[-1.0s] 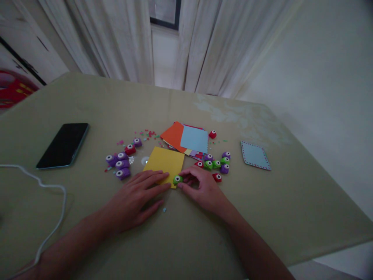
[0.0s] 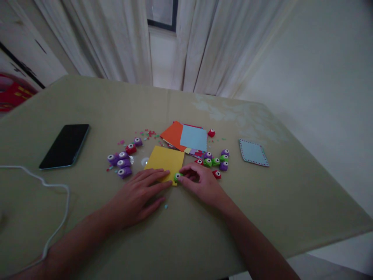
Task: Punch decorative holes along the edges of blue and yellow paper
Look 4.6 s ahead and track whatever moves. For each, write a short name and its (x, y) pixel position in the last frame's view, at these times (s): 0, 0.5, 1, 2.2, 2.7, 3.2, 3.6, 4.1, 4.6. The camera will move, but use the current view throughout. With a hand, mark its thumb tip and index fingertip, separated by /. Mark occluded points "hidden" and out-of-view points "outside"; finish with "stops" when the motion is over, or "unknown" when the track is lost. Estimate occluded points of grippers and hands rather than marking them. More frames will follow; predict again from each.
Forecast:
yellow paper square: (165, 164) (165, 164) (165, 164) (165, 164) (165, 164) (165, 164) (164, 177) (162, 185) (158, 184)
green craft punch: (178, 177) (178, 177) (178, 178) (179, 177) (179, 177) (207, 177) (214, 176) stops
purple craft punch: (138, 142) (138, 142) (138, 142) (138, 142) (138, 142) (138, 142) (138, 142) (148, 143) (184, 179)
left hand: (161, 196)/(173, 185) (162, 196)/(173, 185) (163, 197)/(174, 184) (163, 196)/(174, 185) (162, 196)/(174, 185) (162, 196)/(174, 183) (166, 197)/(178, 185) (168, 208)/(176, 184) (165, 200)/(172, 177)
right hand: (178, 178)/(179, 173) (177, 176)/(178, 173) (174, 178)/(179, 175) (179, 179)/(184, 174) (177, 176)/(175, 171) (208, 179)/(204, 171) (174, 168)/(168, 161) (147, 145)/(145, 140) (185, 187)/(179, 177)

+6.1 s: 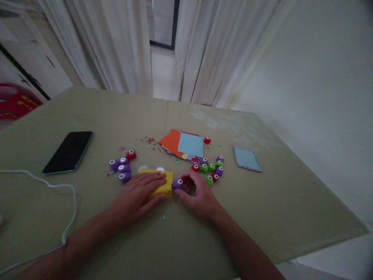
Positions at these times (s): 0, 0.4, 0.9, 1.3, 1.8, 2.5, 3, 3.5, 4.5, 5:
purple craft punch: (178, 184) (176, 186) (175, 189) stops
left hand: (162, 195)/(167, 182) (162, 195)/(167, 181) (163, 196)/(167, 178) (163, 198)/(168, 179) (164, 204)/(170, 180) stops
right hand: (175, 191)/(179, 182) (174, 195)/(178, 185) (175, 195)/(175, 187) (176, 193)/(175, 186) (176, 192)/(174, 186) (178, 192)/(174, 187) (177, 193)/(173, 188) (177, 194)/(173, 188) (177, 187)/(179, 181) (171, 189)/(175, 185)

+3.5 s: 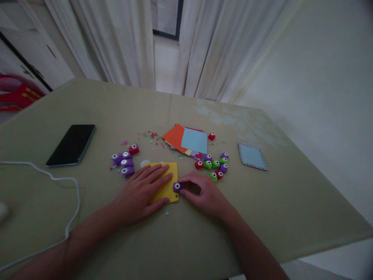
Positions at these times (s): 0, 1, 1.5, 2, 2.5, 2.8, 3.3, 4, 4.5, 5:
yellow paper square: (160, 183) (160, 183) (160, 183) (160, 183) (160, 183) (160, 183) (160, 183) (159, 191) (156, 189) (157, 189)
purple craft punch: (177, 187) (178, 187) (178, 186) (177, 187) (176, 186) (177, 187) (181, 184) (206, 173) stops
red craft punch: (134, 149) (134, 149) (134, 149) (134, 149) (134, 149) (134, 149) (134, 149) (134, 149) (181, 169) (183, 186)
left hand: (167, 199)/(173, 176) (167, 198)/(173, 176) (168, 198)/(173, 176) (168, 197)/(173, 176) (168, 198)/(173, 176) (168, 198)/(174, 176) (168, 197)/(174, 176) (168, 205)/(174, 185) (165, 200)/(173, 179) (165, 202)/(175, 178)
right hand: (181, 190)/(177, 185) (181, 183)/(182, 177) (174, 185)/(179, 181) (174, 187)/(187, 183) (174, 188)/(186, 183) (173, 188)/(186, 184) (180, 187)/(180, 183) (141, 153)/(131, 143) (174, 171)/(175, 167) (183, 190)/(184, 185)

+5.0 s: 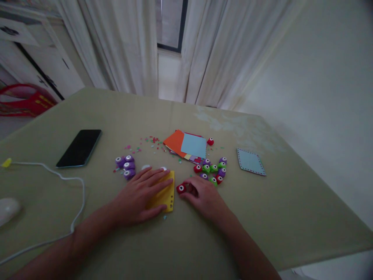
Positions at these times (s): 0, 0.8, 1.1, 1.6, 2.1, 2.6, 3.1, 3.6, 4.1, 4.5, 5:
red craft punch: (182, 189) (180, 186) (180, 184) (176, 190) stops
right hand: (182, 192)/(182, 188) (181, 193)/(180, 187) (180, 192)/(180, 184) (177, 195)/(176, 188) (176, 195)/(173, 187) (176, 194)/(174, 187) (175, 195)/(174, 186) (171, 188)/(175, 184) (171, 187)/(178, 186) (172, 188)/(182, 188) (173, 188)/(181, 191)

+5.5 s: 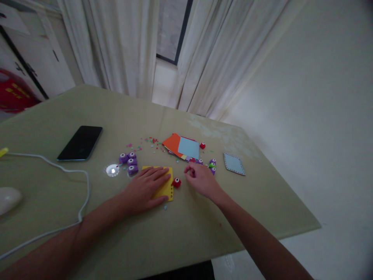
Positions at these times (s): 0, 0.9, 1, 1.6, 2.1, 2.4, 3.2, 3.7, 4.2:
purple craft punch: (133, 170) (128, 171) (128, 171) (174, 168) (174, 175) (174, 176) (174, 177) (174, 178) (173, 181)
right hand: (183, 177)/(182, 176) (123, 172)/(126, 163) (124, 175)/(122, 169) (171, 169)/(171, 162) (175, 179)/(174, 173) (175, 180)/(174, 174) (174, 181)/(173, 174) (174, 182)/(173, 175) (174, 184)/(173, 178)

